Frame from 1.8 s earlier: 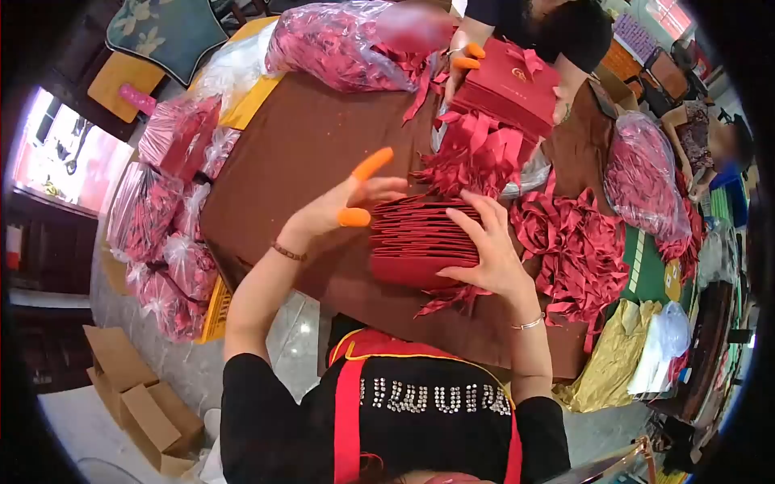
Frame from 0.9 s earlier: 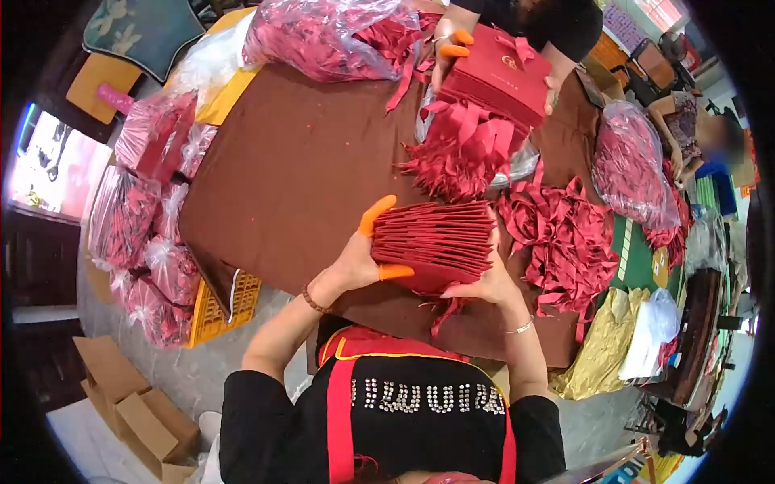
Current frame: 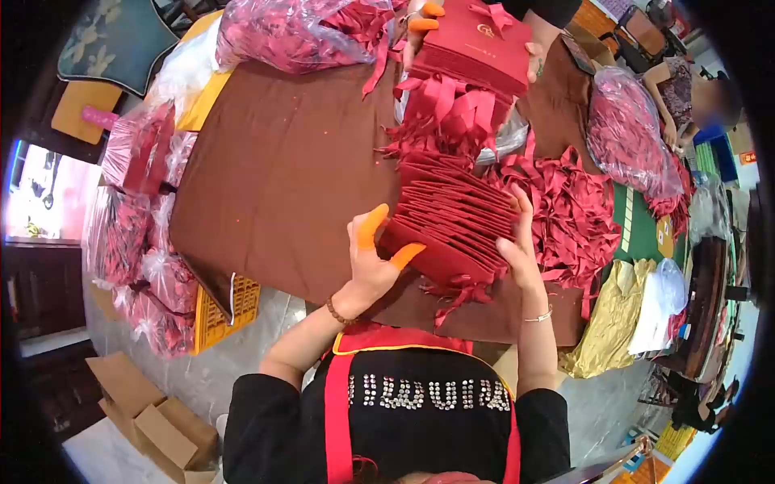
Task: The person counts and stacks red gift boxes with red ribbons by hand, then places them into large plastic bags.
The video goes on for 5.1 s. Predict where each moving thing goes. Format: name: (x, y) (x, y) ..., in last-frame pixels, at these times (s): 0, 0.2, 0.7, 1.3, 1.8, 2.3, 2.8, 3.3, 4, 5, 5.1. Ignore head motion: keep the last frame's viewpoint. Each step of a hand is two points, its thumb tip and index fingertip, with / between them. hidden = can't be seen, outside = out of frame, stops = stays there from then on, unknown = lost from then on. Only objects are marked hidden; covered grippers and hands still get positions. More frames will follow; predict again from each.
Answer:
left hand: (415, 249)/(383, 204) (414, 249)/(383, 214) (413, 286)/(414, 266) (428, 243)/(398, 208) (417, 258)/(403, 227) (416, 261)/(399, 235) (435, 276)/(421, 221) (436, 262)/(411, 216) (428, 251)/(401, 203) (435, 257)/(422, 218) (440, 262)/(427, 216)
right hand: (505, 263)/(509, 192) (488, 231)/(503, 182) (490, 229)/(502, 182) (489, 232)/(502, 184) (497, 220)/(501, 184) (496, 220)/(502, 184) (513, 214)/(502, 184) (510, 214)/(503, 185) (507, 217)/(500, 188) (506, 207)/(491, 198) (505, 209)/(489, 198)

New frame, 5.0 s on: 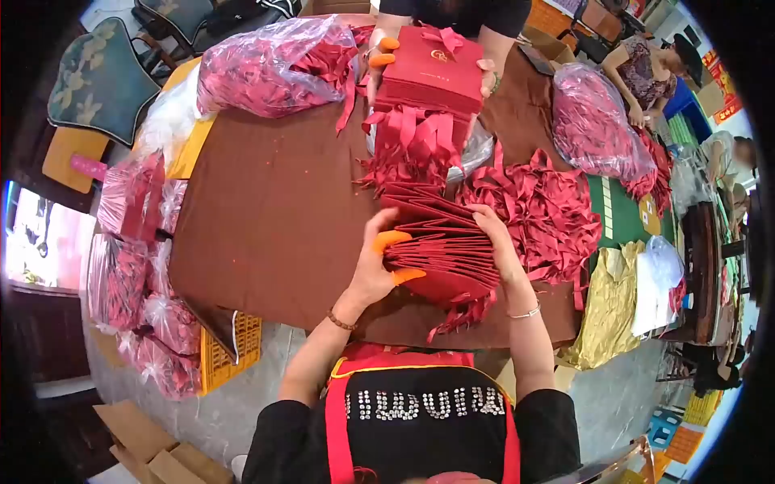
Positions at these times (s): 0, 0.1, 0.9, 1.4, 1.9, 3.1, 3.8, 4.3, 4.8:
stack of red gift bags with ribbons: (438, 246) (440, 246) (431, 241) (426, 240) (430, 218) (425, 229) (421, 223) (427, 225) (412, 236)
left hand: (421, 271)/(404, 236) (426, 274)/(408, 234) (409, 251)/(390, 208) (414, 253)/(373, 183) (415, 250)/(379, 174) (423, 248)/(395, 189) (415, 244)/(392, 192) (356, 194)/(392, 169) (399, 239)/(401, 175)
right hand: (480, 216)/(467, 210) (479, 217)/(464, 211) (474, 207)/(466, 202) (464, 307)/(489, 206) (445, 254)/(476, 191) (444, 253)/(442, 178) (445, 237)/(432, 185) (441, 244)/(437, 181) (410, 238)/(404, 201)

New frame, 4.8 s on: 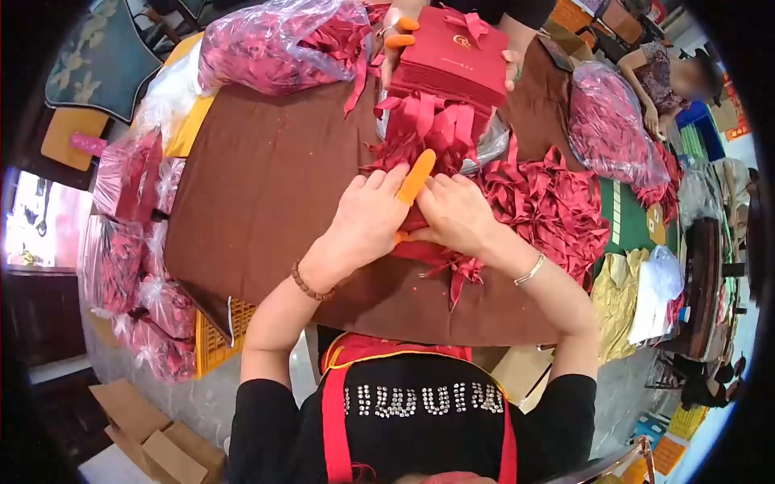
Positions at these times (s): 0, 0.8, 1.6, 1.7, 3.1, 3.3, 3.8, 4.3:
stack of red gift bags with ribbons: (421, 232) (444, 227) (429, 228) (431, 228) (419, 224) (421, 216) (457, 236) (456, 240)
left hand: (407, 235)/(415, 168) (415, 244)/(429, 181) (365, 241)/(385, 174) (403, 269)/(392, 185) (401, 243)/(394, 203) (400, 242)/(388, 198) (435, 267)/(466, 188) (435, 251)/(464, 207)
right hand: (418, 233)/(415, 194) (446, 253)/(472, 184) (441, 250)/(469, 203) (441, 250)/(469, 203) (442, 251)/(468, 199) (441, 246)/(468, 198) (445, 254)/(468, 202) (443, 258)/(469, 211)

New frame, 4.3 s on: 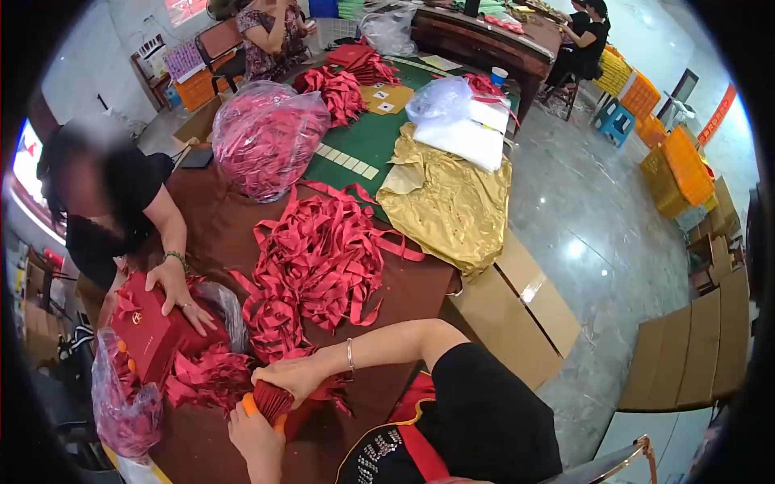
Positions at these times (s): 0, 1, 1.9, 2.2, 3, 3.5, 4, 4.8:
stack of red gift bags with ribbons: (276, 402) (257, 419) (264, 420) (266, 410) (249, 428) (272, 412) (268, 470) (249, 435)
left hand: (281, 419)/(247, 394) (262, 445)/(221, 432) (257, 439)/(242, 431) (260, 440)/(223, 427) (214, 469)/(210, 431) (271, 463)/(206, 435) (241, 476)/(219, 470) (244, 454)/(234, 449)
right hand: (291, 413)/(255, 384) (289, 420)/(253, 379) (260, 380)/(252, 402) (276, 367)/(265, 388) (251, 398)/(241, 398) (252, 369)/(253, 389) (267, 450)/(244, 445) (259, 430)/(252, 427)

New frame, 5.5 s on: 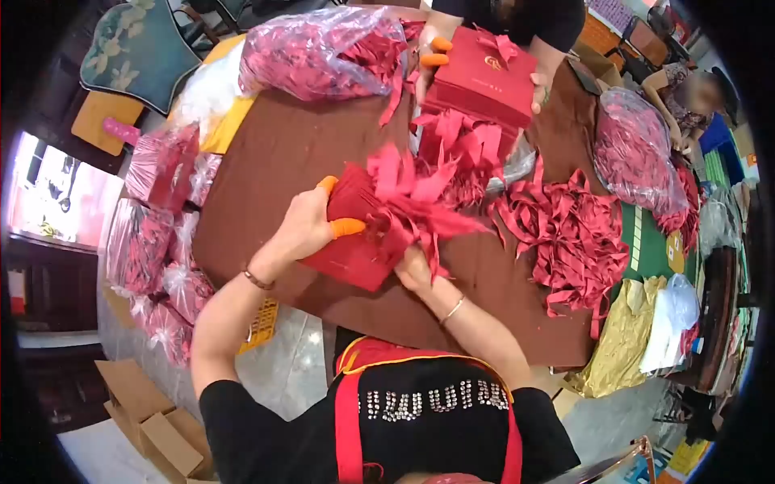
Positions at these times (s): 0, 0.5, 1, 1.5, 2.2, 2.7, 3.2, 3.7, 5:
stack of red gift bags with ribbons: (369, 227) (379, 244) (397, 210) (376, 215) (365, 229) (389, 213) (419, 206) (456, 108) (487, 46)
left hand: (369, 219)/(347, 187) (372, 213)/(374, 189) (379, 225)/(387, 193) (348, 257)/(326, 174) (366, 230)/(359, 195) (363, 208)/(368, 188) (393, 227)/(387, 187) (434, 123)/(453, 42) (470, 19)/(476, 26)
right hand: (405, 224)/(384, 215) (346, 309)/(339, 277) (392, 233)/(414, 172) (398, 230)/(411, 190) (393, 234)/(411, 193) (403, 243)/(427, 187) (444, 255)/(456, 170) (483, 137)/(491, 79) (533, 32)/(524, 57)

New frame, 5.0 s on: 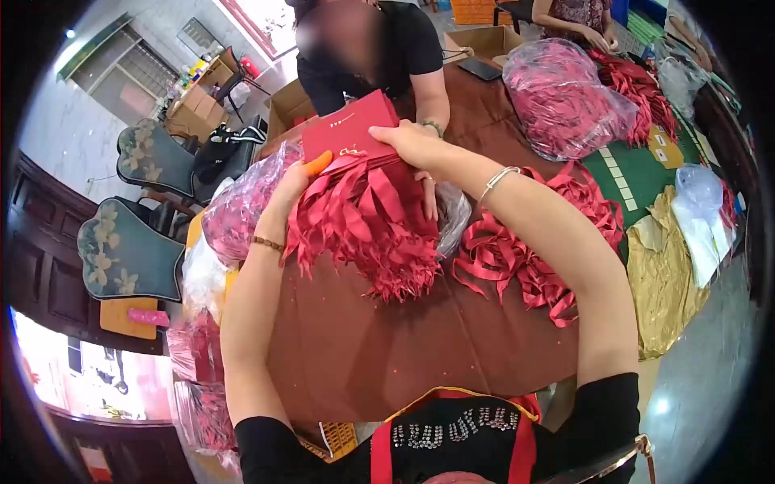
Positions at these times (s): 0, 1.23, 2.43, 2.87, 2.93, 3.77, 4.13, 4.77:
stack of red gift bags with ribbons: (351, 169) (351, 183) (348, 206) (336, 198) (329, 196) (348, 189) (378, 188) (373, 172)
left hand: (323, 159)/(336, 156) (331, 163)/(340, 171) (294, 248)/(309, 235) (321, 171)/(338, 177) (323, 167)/(340, 174) (287, 190)/(302, 184) (313, 169)/(331, 165) (340, 261)/(343, 240)
right hand: (368, 130)/(390, 146) (370, 139)/(395, 141) (369, 137)/(384, 157) (423, 215)/(411, 181) (425, 225)/(416, 186) (433, 233)/(416, 185) (404, 112)/(382, 107) (387, 125)/(381, 119)

